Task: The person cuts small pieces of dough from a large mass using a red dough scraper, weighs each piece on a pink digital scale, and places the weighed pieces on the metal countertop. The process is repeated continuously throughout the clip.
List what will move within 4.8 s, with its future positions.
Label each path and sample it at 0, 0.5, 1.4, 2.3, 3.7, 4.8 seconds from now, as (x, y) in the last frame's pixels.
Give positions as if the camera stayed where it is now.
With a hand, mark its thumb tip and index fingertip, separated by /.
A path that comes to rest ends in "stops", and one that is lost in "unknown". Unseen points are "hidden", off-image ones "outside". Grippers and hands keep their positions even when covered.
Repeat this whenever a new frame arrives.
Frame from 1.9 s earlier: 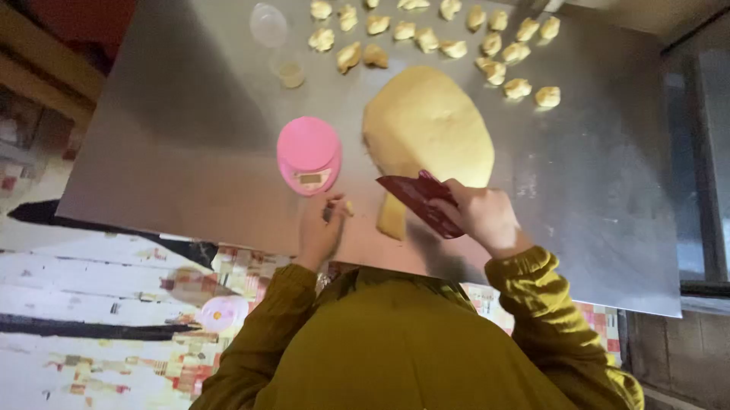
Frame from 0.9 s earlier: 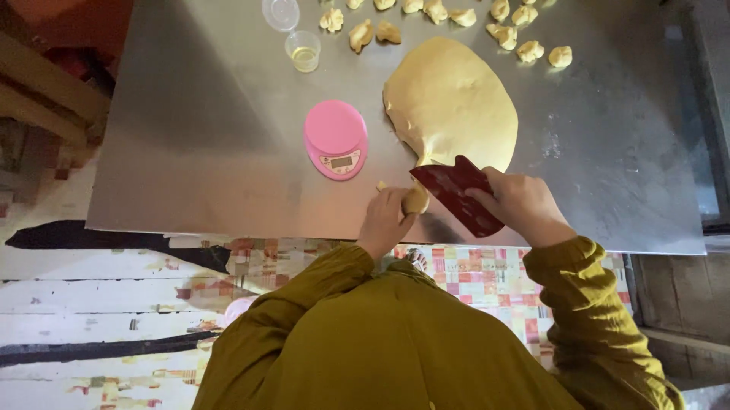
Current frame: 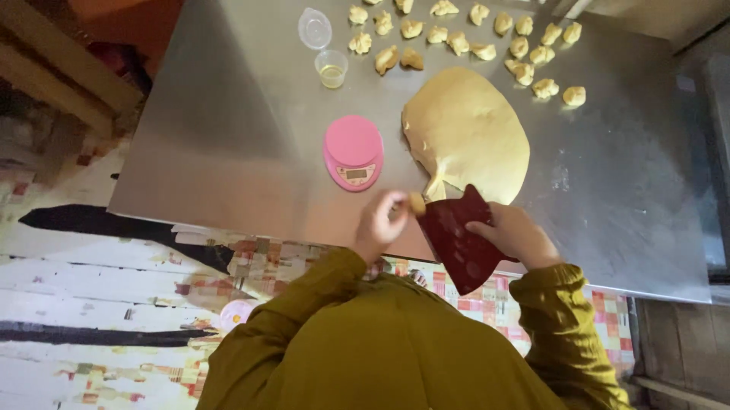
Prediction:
red dough scraper: (459, 239) (452, 208) (450, 192) (569, 187) (473, 195) (454, 192)
small dough piece: (415, 204) (351, 140) (349, 136) (508, 119) (572, 68) (572, 68)
left hand: (411, 210)/(411, 198) (346, 149)/(344, 136) (333, 157)/(331, 146) (516, 127)/(519, 112) (388, 199)/(384, 187) (424, 211)/(422, 192)
right hand: (465, 224)/(482, 219) (462, 200)/(483, 190) (459, 188)/(482, 191) (582, 185)/(597, 201) (488, 192)/(502, 183) (460, 183)/(478, 183)

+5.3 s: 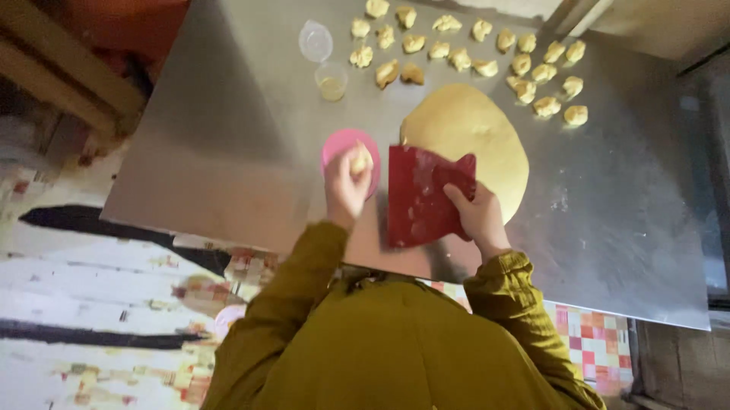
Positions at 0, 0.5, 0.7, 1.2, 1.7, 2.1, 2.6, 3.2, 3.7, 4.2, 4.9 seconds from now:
red dough scraper: (427, 196) (436, 199) (434, 203) (443, 215) (437, 234) (402, 221) (428, 225) (434, 226) (430, 230) (413, 239) (384, 232)
small dough piece: (359, 161) (348, 153) (348, 153) (351, 155) (392, 220) (388, 215) (348, 151) (346, 150) (353, 147) (360, 222) (349, 182)
left hand: (369, 164)/(359, 150) (345, 166)/(325, 128) (319, 155)/(321, 139) (341, 155)/(354, 147) (388, 231)/(391, 200) (388, 231)/(393, 215) (354, 163)/(346, 136) (324, 166)/(316, 152) (355, 158)/(354, 144) (366, 229)/(361, 219) (351, 186)/(345, 173)
right hand: (438, 188)/(451, 195) (450, 191)/(461, 198) (448, 197)/(459, 203) (455, 211)/(469, 222) (448, 222)/(466, 226) (403, 212)/(419, 213) (436, 213)/(456, 218) (446, 214)/(465, 213) (443, 219)/(459, 218) (422, 226)/(440, 228) (390, 221)/(408, 223)

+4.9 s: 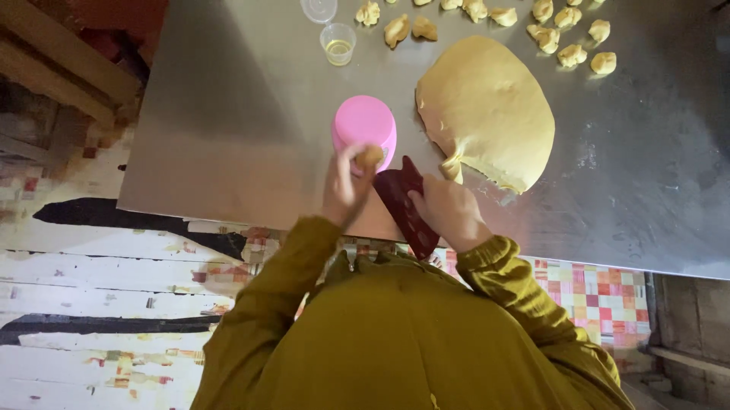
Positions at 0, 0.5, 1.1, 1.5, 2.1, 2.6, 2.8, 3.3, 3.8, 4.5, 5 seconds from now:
red dough scraper: (406, 206) (454, 202) (446, 207) (455, 192) (611, 147) (649, 138) (643, 138) (629, 140) (482, 160) (442, 176) (486, 143)
small dough piece: (368, 157) (364, 124) (364, 124) (367, 126) (565, 86) (630, 10) (626, 18) stops
small dough piece: hidden hidden hidden hidden hidden hidden hidden hidden (457, 171) (419, 185) (362, 118)
left hand: (372, 161)/(362, 148) (363, 128)/(342, 91) (338, 137)/(318, 119) (368, 136)/(370, 120) (550, 100)/(567, 76) (620, 15)/(625, 11) (644, 37)/(629, 21) (553, 124)/(567, 101) (405, 180)/(402, 163) (432, 199)/(418, 167) (370, 131)/(356, 106)
right hand: (412, 195)/(431, 196) (465, 188)/(485, 191) (455, 192)/(473, 191) (469, 185)/(485, 189) (635, 145)/(638, 159) (676, 139)/(668, 161) (670, 143)/(665, 160) (657, 143)/(663, 154) (496, 159)/(513, 150) (447, 161)/(465, 156) (495, 136)/(516, 136)

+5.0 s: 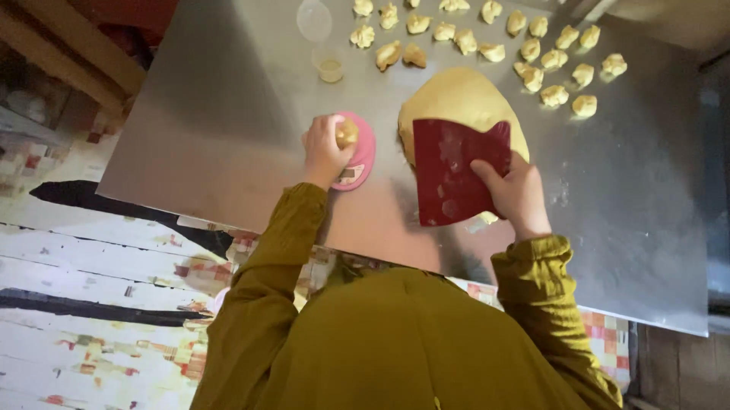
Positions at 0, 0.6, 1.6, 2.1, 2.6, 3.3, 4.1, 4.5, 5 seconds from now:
red dough scraper: (457, 170) (454, 171) (446, 207) (415, 196) (431, 198) (448, 189) (433, 214) (416, 222) (419, 213)
small dough piece: (346, 133) (346, 135) (403, 197) (375, 158) (349, 137) (349, 137) (386, 211) (369, 178) (349, 137)
left hand: (354, 146)/(342, 121) (307, 128)/(295, 119) (394, 205)/(404, 194) (374, 153)/(365, 138) (339, 151)/(327, 125) (332, 145)/(321, 129) (386, 220)/(387, 203) (395, 218)/(394, 207) (365, 153)/(356, 126)
right hand: (466, 164)/(487, 166) (463, 164)/(483, 165) (454, 198)/(474, 198) (418, 185)/(429, 183) (436, 187)/(456, 186) (456, 180)/(475, 177) (442, 205)/(459, 202) (418, 214)/(435, 212) (424, 202)/(441, 203)

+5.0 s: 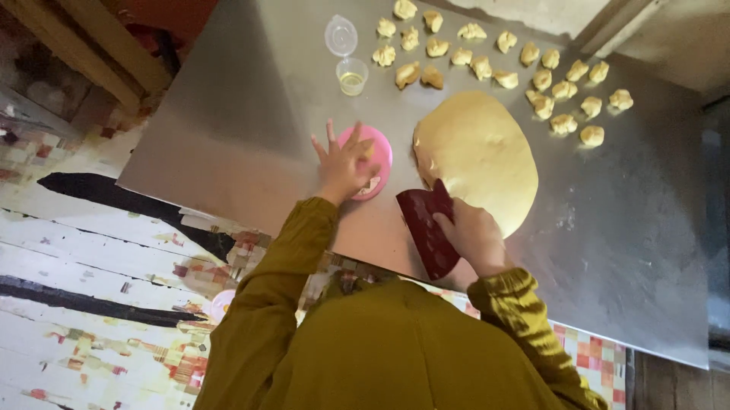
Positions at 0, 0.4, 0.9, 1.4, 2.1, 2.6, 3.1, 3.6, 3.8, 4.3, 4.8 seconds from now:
red dough scraper: (430, 228) (439, 220) (434, 219) (443, 223) (662, 234) (665, 228) (592, 200) (471, 187) (450, 181) (452, 185) (442, 213)
small dough piece: (365, 149) (359, 149) (359, 149) (369, 150) (622, 147) (627, 128) stops
small dough piece: hidden hidden hidden hidden hidden hidden hidden hidden hidden (431, 192) (414, 217)
left hand: (380, 165)/(373, 139) (334, 150)/(321, 125) (335, 151)/(324, 130) (372, 155)/(371, 137) (617, 145)/(628, 138) (644, 173)/(651, 142) (495, 204)/(496, 187) (388, 203)/(389, 187) (397, 213)/(400, 198) (418, 237)/(425, 204) (419, 218)/(420, 205)
right hand: (436, 216)/(452, 219) (447, 211)/(467, 213) (441, 212)/(462, 216) (454, 220)/(469, 230) (687, 242)/(688, 256) (690, 239)/(690, 257) (609, 209)/(618, 220) (477, 189)/(499, 186) (458, 180)/(474, 175) (458, 175)/(467, 171) (447, 197)/(462, 195)

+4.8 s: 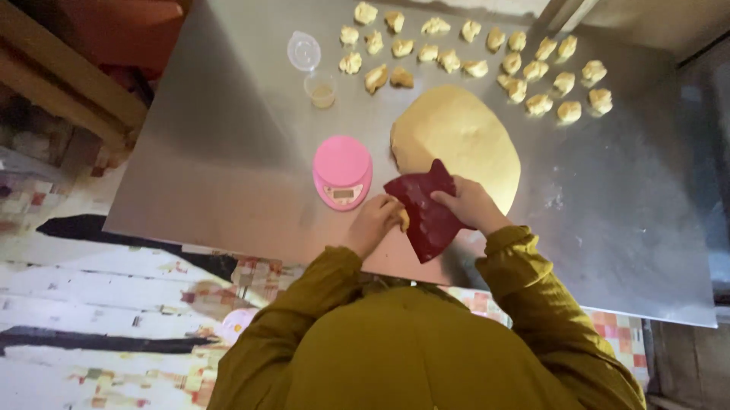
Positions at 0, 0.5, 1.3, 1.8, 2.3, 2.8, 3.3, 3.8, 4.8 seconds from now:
red dough scraper: (427, 211) (431, 176) (456, 177) (427, 180) (426, 174) (427, 169) (416, 166) (430, 211) (446, 187)
small dough piece: (401, 218) (341, 158) stops
thin dough sliver: hidden hidden hidden hidden hidden (401, 174) (397, 178) (381, 184) (334, 154)
left hand: (406, 218)/(405, 205) (341, 169)/(342, 152) (339, 175)/(333, 160) (399, 208)/(403, 190) (404, 203)/(406, 191) (399, 198)/(400, 182) (405, 190)/(398, 173) (390, 189)/(386, 184) (338, 170)/(318, 141)
right hand: (429, 195)/(445, 190) (442, 171)/(455, 174) (464, 173)/(484, 172) (431, 170)/(444, 164) (434, 164)/(447, 162) (435, 160)/(448, 154) (422, 150)/(432, 145) (432, 201)/(447, 198) (455, 182)/(472, 177)

